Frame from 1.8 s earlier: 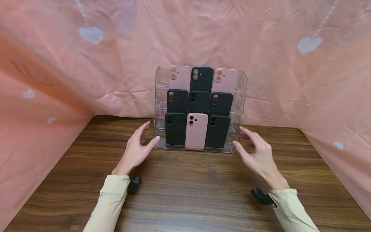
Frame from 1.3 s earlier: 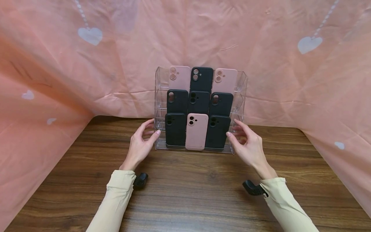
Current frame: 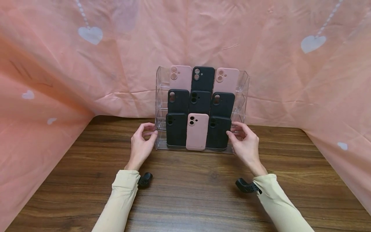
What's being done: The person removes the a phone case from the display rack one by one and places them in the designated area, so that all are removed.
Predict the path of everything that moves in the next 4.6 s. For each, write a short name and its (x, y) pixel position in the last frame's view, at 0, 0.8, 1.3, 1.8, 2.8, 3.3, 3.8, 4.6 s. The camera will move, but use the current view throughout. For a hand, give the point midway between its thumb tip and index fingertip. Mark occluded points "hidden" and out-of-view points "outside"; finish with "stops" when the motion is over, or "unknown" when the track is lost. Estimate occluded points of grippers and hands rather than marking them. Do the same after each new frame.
black phone case: (219, 133) (222, 128) (219, 132) (211, 138) (197, 157) (192, 163) (187, 165) (176, 170)
right hand: (233, 128) (238, 124) (235, 127) (228, 130) (210, 143) (204, 148) (198, 151) (187, 157)

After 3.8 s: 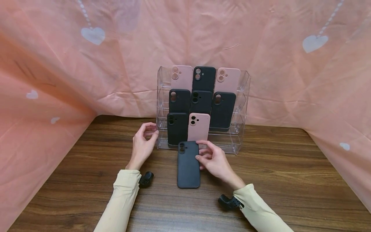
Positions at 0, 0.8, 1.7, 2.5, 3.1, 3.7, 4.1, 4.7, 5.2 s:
black phone case: (188, 164) (177, 169) (173, 170) stops
right hand: (199, 150) (188, 157) (185, 158) (198, 141) (210, 128) (212, 123) stops

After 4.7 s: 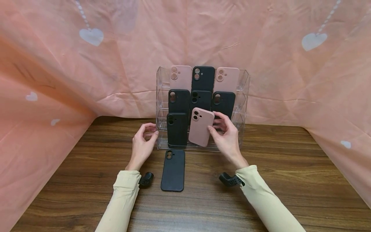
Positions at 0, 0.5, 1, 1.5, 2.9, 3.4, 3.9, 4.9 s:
pink phone case: (201, 127) (200, 132) (200, 139) (199, 149) (197, 165) (195, 168) stops
right hand: (214, 120) (213, 122) (213, 128) (211, 136) (206, 151) (205, 155) (204, 157) (205, 158)

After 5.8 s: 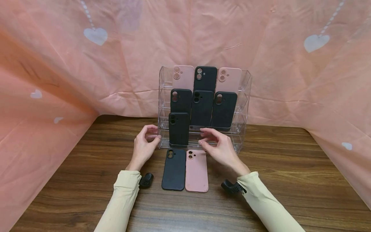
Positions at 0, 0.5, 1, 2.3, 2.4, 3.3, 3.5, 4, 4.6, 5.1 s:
black phone case: (179, 129) (179, 129) (179, 128) (181, 128) (182, 127) (190, 140) (192, 143) (198, 149) (208, 154) (216, 158)
right hand: (203, 136) (198, 125) (193, 120) (192, 117) (192, 116) (200, 123) (202, 126) (208, 132) (218, 136) (225, 140)

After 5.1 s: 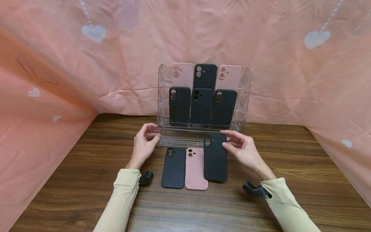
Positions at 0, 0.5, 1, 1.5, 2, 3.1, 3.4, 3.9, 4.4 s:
black phone case: (216, 157) (222, 164) (220, 166) (218, 167) (218, 170) stops
right hand: (224, 139) (230, 144) (228, 148) (227, 150) (226, 153) (234, 138) (238, 129) (241, 112) (240, 101)

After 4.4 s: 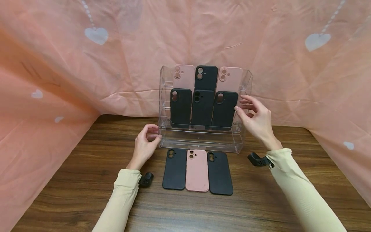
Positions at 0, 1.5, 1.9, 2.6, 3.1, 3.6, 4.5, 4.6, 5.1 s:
black phone case: (225, 110) (226, 112) (228, 111) (230, 112) (232, 127) (235, 139) (241, 158) (242, 160) (245, 168)
right hand: (241, 103) (241, 103) (242, 100) (245, 98) (243, 111) (246, 123) (251, 139) (252, 140) (253, 148)

